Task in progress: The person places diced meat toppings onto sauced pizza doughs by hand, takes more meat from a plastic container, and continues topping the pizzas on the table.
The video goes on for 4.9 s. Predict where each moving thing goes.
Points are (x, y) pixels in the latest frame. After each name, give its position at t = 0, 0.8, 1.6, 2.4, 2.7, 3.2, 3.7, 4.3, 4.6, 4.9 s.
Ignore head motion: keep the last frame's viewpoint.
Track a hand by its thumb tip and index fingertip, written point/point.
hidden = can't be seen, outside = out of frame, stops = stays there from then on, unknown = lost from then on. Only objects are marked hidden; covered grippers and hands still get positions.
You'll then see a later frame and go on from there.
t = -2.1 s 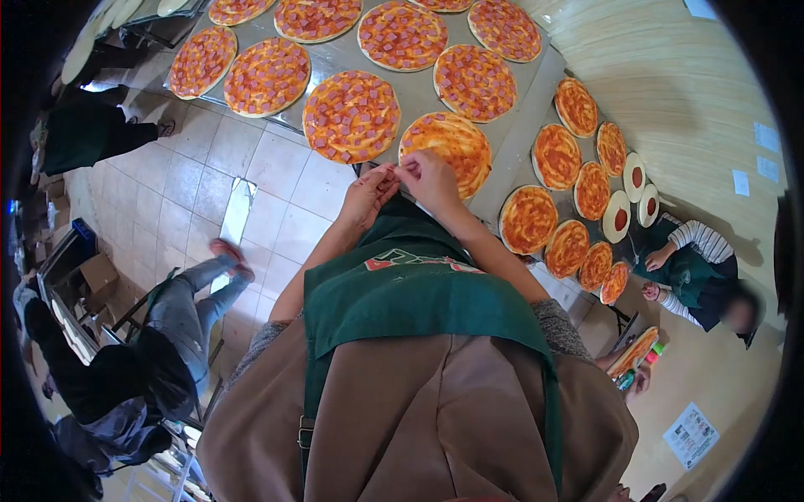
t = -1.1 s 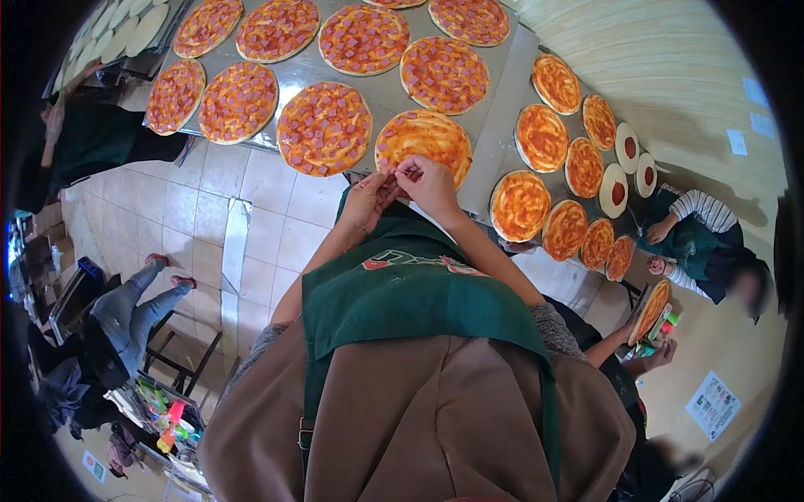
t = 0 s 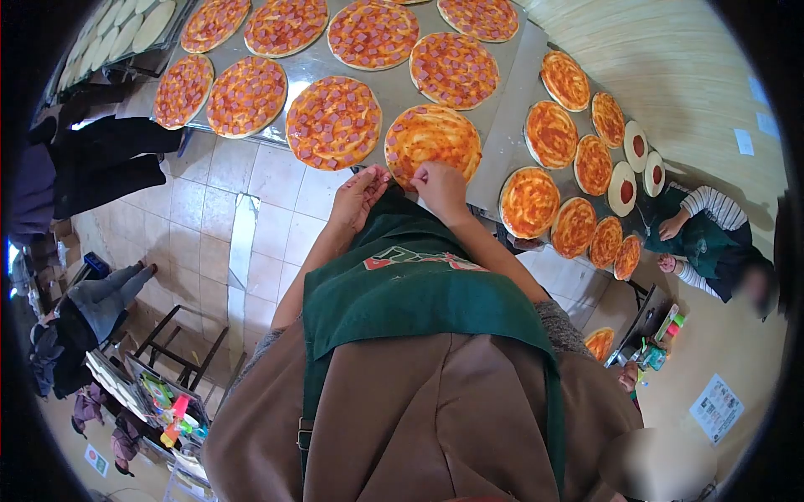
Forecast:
handful of diced pink meat: (374, 186) (406, 197) (414, 190) (412, 179) (419, 179) (417, 179) (426, 186) (438, 190) (429, 183) (421, 182)
left hand: (370, 170)/(380, 170) (404, 180)/(415, 182) (418, 170)/(426, 174) (413, 158)/(423, 162) (415, 159)/(428, 165) (415, 160)/(429, 165) (427, 165)/(440, 172) (442, 169)/(455, 176) (429, 163)/(443, 168) (420, 162)/(436, 166)
right hand: (419, 179)/(422, 180) (424, 184)/(428, 181) (453, 186)/(461, 188) (446, 180)/(448, 177) (458, 174)/(461, 174) (455, 186)/(463, 183) (466, 187)/(472, 187) (459, 183)/(460, 171) (478, 180)/(479, 174) (475, 175)/(479, 169)

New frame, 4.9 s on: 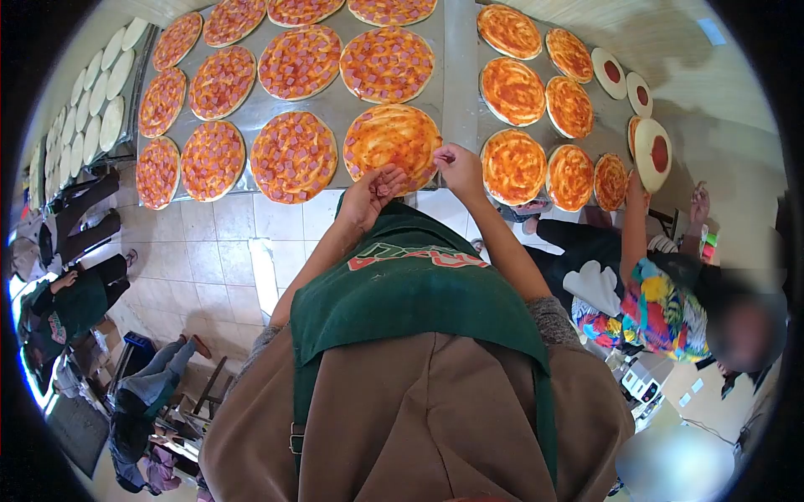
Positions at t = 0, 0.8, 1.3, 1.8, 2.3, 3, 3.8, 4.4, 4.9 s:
handful of diced pink meat: (383, 187) (377, 185) (377, 182) (375, 182) (370, 184) (375, 182) (378, 173) (388, 171) (381, 173)
left hand: (375, 169)/(393, 167) (369, 167)/(388, 164) (371, 164)/(390, 162) (368, 164)/(386, 162) (360, 165)/(379, 162) (364, 163)/(382, 160) (370, 154)/(391, 149) (387, 152)/(399, 151) (381, 152)/(388, 151)
right hand: (437, 161)/(439, 153) (451, 142)/(449, 137) (443, 140)/(443, 143) (436, 142)/(442, 141) (452, 135)/(452, 132) (435, 122)/(438, 121) (394, 166)/(398, 157) (405, 153)/(402, 146) (436, 122)/(430, 120)

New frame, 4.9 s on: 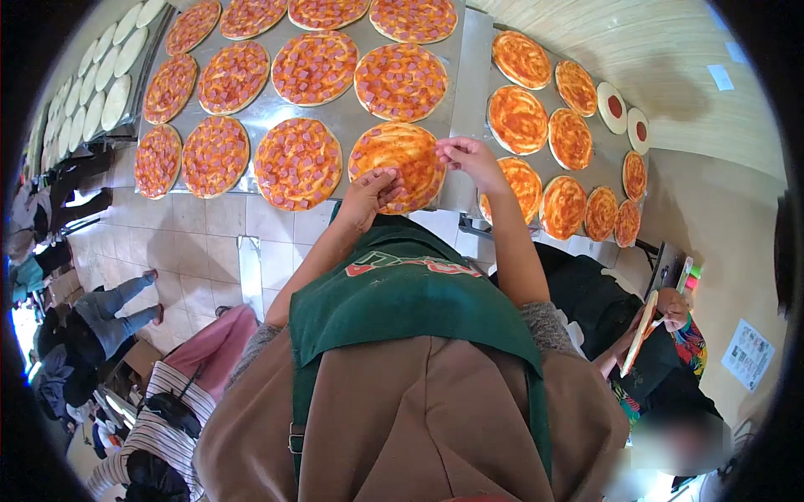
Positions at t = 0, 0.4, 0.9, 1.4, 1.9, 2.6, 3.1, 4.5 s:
handful of diced pink meat: (387, 192) (378, 192) (374, 193) (370, 194) (366, 194) (362, 193) (359, 196) (352, 194)
left hand: (389, 172)/(395, 172) (380, 175)/(386, 174) (376, 174)/(383, 174) (370, 176)/(378, 176) (365, 175)/(374, 176) (361, 175)/(370, 176) (358, 177)/(366, 178) (351, 174)/(357, 174)
right hand: (446, 148)/(439, 144) (443, 132)/(436, 131) (441, 132)/(434, 130) (430, 132)/(430, 131) (410, 129)/(409, 124) (424, 133)/(424, 130) (408, 117)/(404, 115) (386, 134)/(383, 129)

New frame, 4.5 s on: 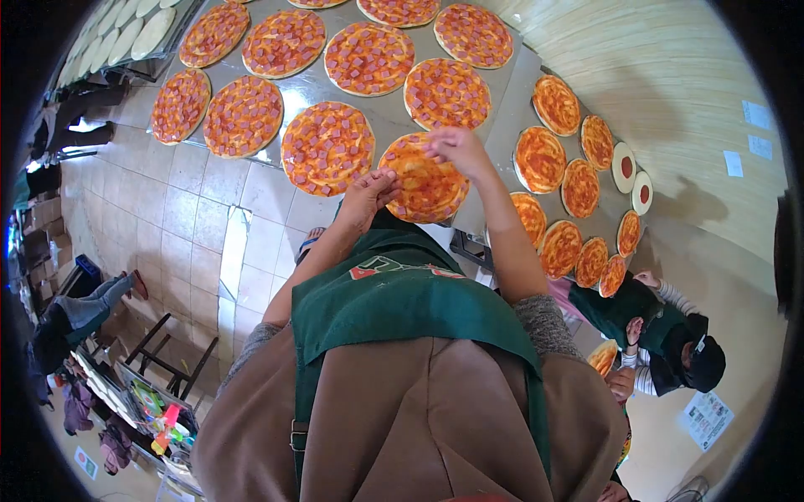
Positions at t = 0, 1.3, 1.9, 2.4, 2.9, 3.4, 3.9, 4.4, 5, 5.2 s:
handful of diced pink meat: (383, 193) (388, 194) (382, 196) (394, 202) (395, 204) (386, 206) (379, 206) (377, 207) (366, 202) (369, 202)
left hand: (388, 174)/(393, 175) (389, 173)/(395, 178) (380, 178)/(388, 177) (397, 181)/(405, 184) (399, 186)/(403, 187) (391, 187)/(395, 189) (382, 187)/(388, 188) (381, 190)/(387, 191) (356, 182)/(375, 183) (360, 183)/(379, 182)
right hand: (432, 145)/(428, 139) (472, 154)/(461, 149) (481, 180)/(470, 176) (429, 189)/(431, 184) (416, 187)/(414, 185) (445, 199)/(448, 201) (423, 201)/(420, 196) (406, 192)/(405, 187) (405, 187)/(406, 183) (391, 189)/(393, 184)

